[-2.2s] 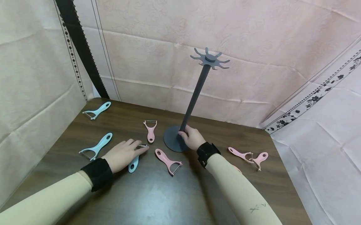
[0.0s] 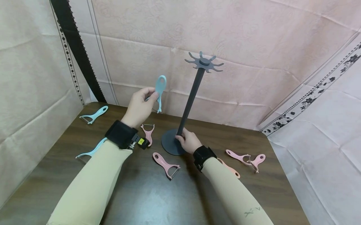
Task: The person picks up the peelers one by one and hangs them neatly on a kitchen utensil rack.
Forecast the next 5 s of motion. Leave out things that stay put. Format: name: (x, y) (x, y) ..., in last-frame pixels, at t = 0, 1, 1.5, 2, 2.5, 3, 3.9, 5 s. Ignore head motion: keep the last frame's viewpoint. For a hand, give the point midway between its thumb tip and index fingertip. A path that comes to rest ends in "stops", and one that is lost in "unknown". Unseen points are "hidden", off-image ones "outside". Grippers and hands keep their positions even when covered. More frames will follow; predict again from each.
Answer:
light blue peeler: (160, 92) (181, 66) (188, 68) (187, 69) (186, 67) (186, 72) stops
left hand: (157, 93) (179, 68) (186, 73) (184, 74) (183, 77) (178, 80) (159, 144) (157, 162)

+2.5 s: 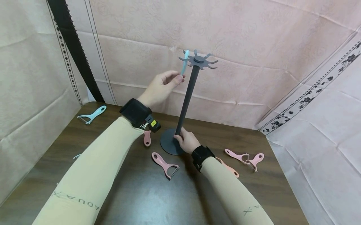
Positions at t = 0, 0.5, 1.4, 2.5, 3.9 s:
pink peeler: (165, 165) (165, 165) (165, 165) (165, 165) (157, 155)
left hand: (182, 77) (177, 80) (158, 144) (156, 162) (153, 151)

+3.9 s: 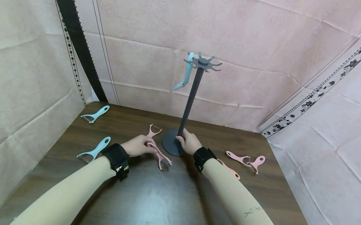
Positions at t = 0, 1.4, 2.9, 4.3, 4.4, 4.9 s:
pink peeler: (159, 155) (153, 127) (175, 81) (181, 76) (181, 77) (184, 79)
left hand: (156, 151) (150, 120) (175, 71) (183, 65) (183, 65) (186, 68)

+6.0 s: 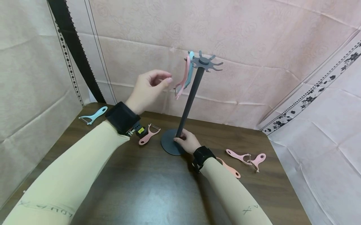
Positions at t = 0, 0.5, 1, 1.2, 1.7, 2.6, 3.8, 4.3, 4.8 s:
left hand: (170, 78) (164, 105) (152, 129) (152, 130) (150, 134) (149, 136) unknown

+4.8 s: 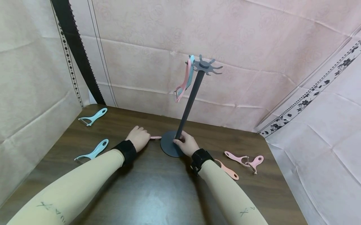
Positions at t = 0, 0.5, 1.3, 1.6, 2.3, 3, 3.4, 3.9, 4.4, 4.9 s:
pink peeler: (152, 137) (153, 131) (171, 96) (181, 76) (196, 57) (197, 59) (193, 57) stops
left hand: (145, 139) (148, 132) (170, 101) (180, 82) (190, 70) (187, 77) (183, 76) (183, 78) (165, 88) (139, 116)

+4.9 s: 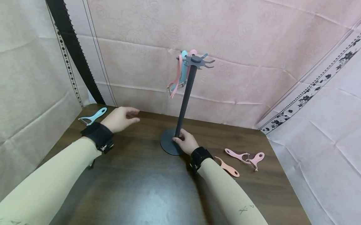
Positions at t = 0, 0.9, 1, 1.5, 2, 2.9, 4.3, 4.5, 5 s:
light blue peeler: hidden (96, 152) (96, 151) (96, 152) (97, 151) (95, 153) (136, 121) (144, 118) (159, 108)
left hand: (138, 115) (97, 148) (96, 150) (92, 153) (93, 155) (92, 156) (135, 122) (142, 119) (158, 109)

